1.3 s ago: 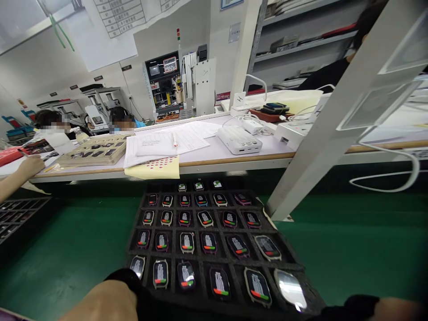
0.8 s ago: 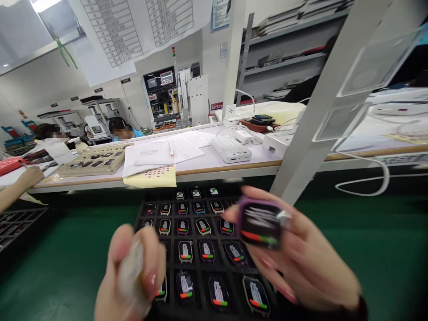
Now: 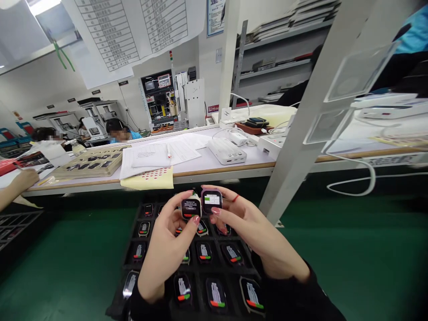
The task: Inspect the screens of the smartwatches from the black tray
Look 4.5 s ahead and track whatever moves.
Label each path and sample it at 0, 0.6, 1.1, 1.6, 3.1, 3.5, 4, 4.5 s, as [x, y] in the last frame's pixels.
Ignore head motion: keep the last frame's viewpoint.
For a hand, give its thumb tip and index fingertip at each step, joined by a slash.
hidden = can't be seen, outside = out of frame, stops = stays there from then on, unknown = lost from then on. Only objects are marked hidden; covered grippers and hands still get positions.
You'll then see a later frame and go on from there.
silver smartwatch: [191, 208] [191, 208] [188, 204] [185, 203] [165, 191] [164, 157] stops
left hand: [197, 215]/[191, 194] [191, 209]/[190, 193] [180, 204]/[184, 189] [187, 207]/[183, 189] [175, 196]/[164, 176] [171, 155]/[166, 149] stops
right hand: [206, 206]/[201, 188] [207, 199]/[203, 192] [220, 186]/[203, 190] [221, 185]/[200, 191] [208, 204]/[199, 189] [213, 206]/[196, 192] stops

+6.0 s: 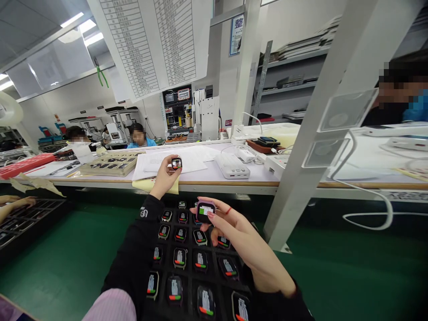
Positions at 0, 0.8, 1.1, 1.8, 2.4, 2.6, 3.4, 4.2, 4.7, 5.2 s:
silver smartwatch: [177, 163] [175, 164] [177, 188] [188, 210] [186, 208] [185, 210] [181, 232] [187, 241] stops
purple smartwatch: [206, 211] [207, 212] [209, 212] [209, 210] [207, 209] [205, 211] [208, 222] [213, 245] stops
black smartwatch: hidden hidden hidden [152, 211] [152, 211] [152, 211] [152, 211] [150, 213] [152, 211] [182, 225]
left hand: [181, 165]/[178, 157] [177, 163]/[176, 158] [178, 191]/[177, 178] [186, 207]/[188, 200] [189, 210]/[187, 198] [189, 209]/[187, 200] [184, 242]/[186, 220] [155, 214]/[155, 208] [160, 210]/[160, 207] [182, 235]/[189, 214]
right hand: [205, 208]/[197, 199] [205, 210]/[198, 200] [207, 209]/[200, 199] [204, 206]/[199, 197] [203, 211]/[197, 197] [202, 210]/[196, 197] [203, 231]/[203, 208] [228, 228]/[229, 227] [216, 229]/[215, 227] [179, 228]/[179, 212]

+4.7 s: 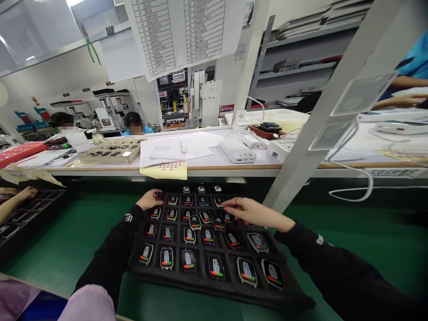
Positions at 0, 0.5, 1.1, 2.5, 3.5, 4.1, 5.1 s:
black smartwatch: [159, 196] [200, 205] [213, 221] [178, 219] [174, 221] [174, 221] hidden
silver smartwatch: [187, 189] [187, 189] [187, 189] [187, 189] [187, 189] [191, 185] [193, 197]
left hand: [166, 194]/[165, 192] [197, 214]/[203, 195] [209, 228]/[218, 209] [181, 225]/[180, 211] [193, 185]/[191, 182] [195, 183]/[194, 182] [198, 206]/[194, 188]
right hand: [224, 208]/[220, 207] [197, 208]/[192, 194] [213, 228]/[206, 208] [271, 198]/[248, 193] [211, 184]/[212, 182] unknown

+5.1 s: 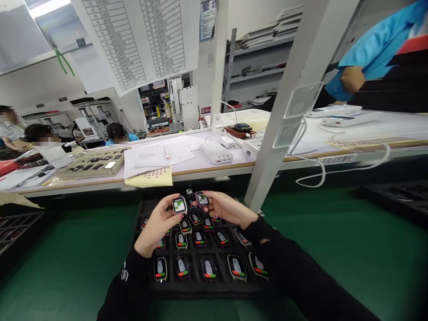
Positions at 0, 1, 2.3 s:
silver smartwatch: [179, 205] [186, 196] [186, 199]
left hand: [184, 214]/[180, 195] [178, 196]/[183, 190] [188, 198]/[185, 192]
right hand: [197, 191]/[196, 197] [205, 192]/[197, 188] [202, 194]/[196, 187]

